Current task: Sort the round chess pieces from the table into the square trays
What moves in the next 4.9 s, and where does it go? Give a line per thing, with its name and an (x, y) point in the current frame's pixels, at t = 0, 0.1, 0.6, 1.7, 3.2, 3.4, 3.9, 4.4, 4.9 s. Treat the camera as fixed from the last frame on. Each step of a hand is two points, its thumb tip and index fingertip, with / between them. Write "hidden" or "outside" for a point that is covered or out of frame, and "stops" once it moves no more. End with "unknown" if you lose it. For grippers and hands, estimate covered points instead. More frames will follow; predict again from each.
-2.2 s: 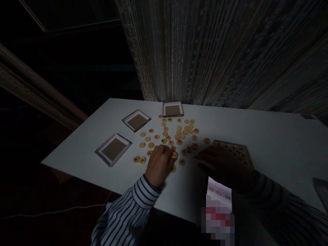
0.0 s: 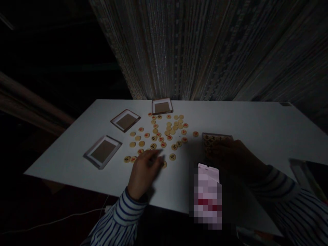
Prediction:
round wooden chess piece with red character: (159, 153) (158, 153) (155, 153) (201, 165) hidden hidden hidden hidden hidden
left hand: (161, 158)/(161, 152) (155, 159)/(157, 153) (157, 155)/(158, 151) (201, 164)/(202, 164) (191, 160)/(193, 159) (189, 165)/(192, 164) (154, 167)/(155, 163) (152, 175)/(153, 168) (140, 174)/(142, 166)
right hand: (210, 156)/(207, 152) (205, 158)/(203, 153) (193, 161)/(189, 157) (208, 169)/(201, 166) (209, 150)/(207, 152) unknown

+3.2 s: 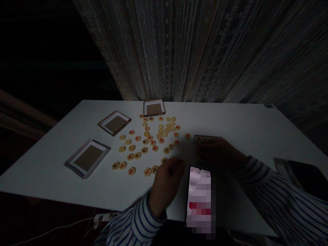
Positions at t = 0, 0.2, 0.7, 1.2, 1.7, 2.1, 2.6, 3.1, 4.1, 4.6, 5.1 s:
round wooden chess piece with red character: (123, 165) (123, 165) (123, 165) (123, 165) (123, 165) (123, 165) (123, 165) (123, 165) (131, 169) (173, 173) (198, 168)
left hand: (183, 165)/(185, 163) (180, 170)/(184, 168) (144, 174)/(145, 169) (141, 183)/(144, 175) (129, 183)/(131, 173) (122, 180)/(124, 171) (111, 182)/(112, 174) (111, 181)/(113, 172) (124, 172)/(132, 171) (171, 173)/(176, 178) (198, 169)/(202, 170)

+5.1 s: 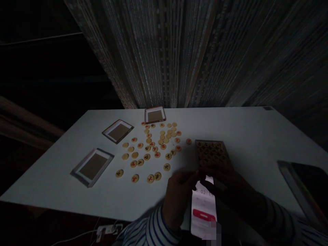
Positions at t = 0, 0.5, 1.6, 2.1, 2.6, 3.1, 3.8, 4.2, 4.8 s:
round wooden chess piece with red character: (189, 141) (189, 141) (189, 141) (189, 141) (190, 141) (188, 142) (215, 147) hidden hidden
left hand: (199, 175)/(203, 176) (197, 166)/(196, 164) (198, 166)/(200, 166) (197, 167)/(199, 166) (179, 146)/(179, 140) (185, 145)/(187, 142) (213, 148)/(215, 147) (205, 156)/(207, 157) (205, 157)/(207, 156)
right hand: (205, 181)/(198, 171) (217, 158)/(214, 157) (212, 157)/(209, 156) (212, 155)/(209, 155) (190, 140)/(190, 140) (191, 144)/(187, 141) (222, 154)/(215, 148) (220, 158)/(214, 155) (219, 158)/(216, 156)

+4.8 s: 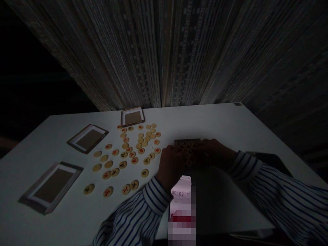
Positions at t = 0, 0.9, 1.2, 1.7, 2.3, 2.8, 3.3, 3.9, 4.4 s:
round wooden chess piece with red character: (157, 135) (157, 135) (157, 135) (157, 135) (158, 134) (172, 136) (195, 143) hidden hidden
left hand: (183, 158)/(185, 156) (185, 158)/(188, 158) (185, 159)/(187, 158) (161, 148)/(164, 146) (145, 144)/(150, 141) (169, 137)/(172, 137) (191, 143)/(194, 142) (178, 148)/(179, 145) (176, 148)/(179, 146)
right hand: (196, 157)/(194, 155) (196, 157)/(195, 156) (196, 157)/(196, 156) (182, 145)/(177, 143) (158, 135)/(156, 133) (172, 142)/(170, 136) (202, 150)/(197, 146) (204, 155)/(201, 153) (203, 155)/(200, 154)

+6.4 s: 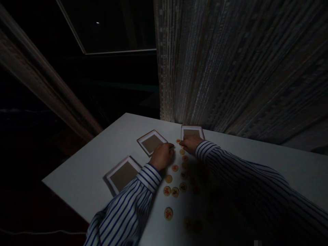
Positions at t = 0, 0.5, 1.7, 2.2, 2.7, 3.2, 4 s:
round wooden chess piece with red character: (181, 145) (196, 151) (310, 215) hidden hidden hidden hidden
left hand: (173, 150)/(175, 147) (196, 151)/(197, 151) (279, 220)/(276, 215) (282, 226)/(277, 219) outside/(277, 239) (207, 228)/(206, 214) (180, 212)/(183, 201)
right hand: (183, 147)/(181, 146) (196, 156)/(193, 150) (319, 230)/(305, 220) (314, 227)/(301, 219) (320, 226)/(303, 217) (272, 224)/(265, 224) (197, 191)/(198, 190)

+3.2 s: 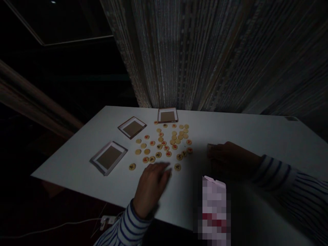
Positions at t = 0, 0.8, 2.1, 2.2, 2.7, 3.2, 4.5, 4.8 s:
round wooden chess piece with red character: (169, 154) (168, 151) (229, 149) (233, 150) hidden hidden hidden hidden
left hand: (169, 171)/(171, 165) (152, 167)/(155, 161) (213, 156)/(212, 152) (212, 157)/(211, 153) (210, 158)/(210, 156) (211, 158)/(211, 156) (156, 143)/(159, 141) (157, 144)/(161, 141)
right hand: (212, 160)/(210, 162) (167, 154)/(170, 154) (232, 154)/(227, 149) (236, 153)/(229, 149) (231, 157)/(229, 156) (232, 156)/(230, 157) (177, 142)/(175, 142) (164, 144)/(162, 143)

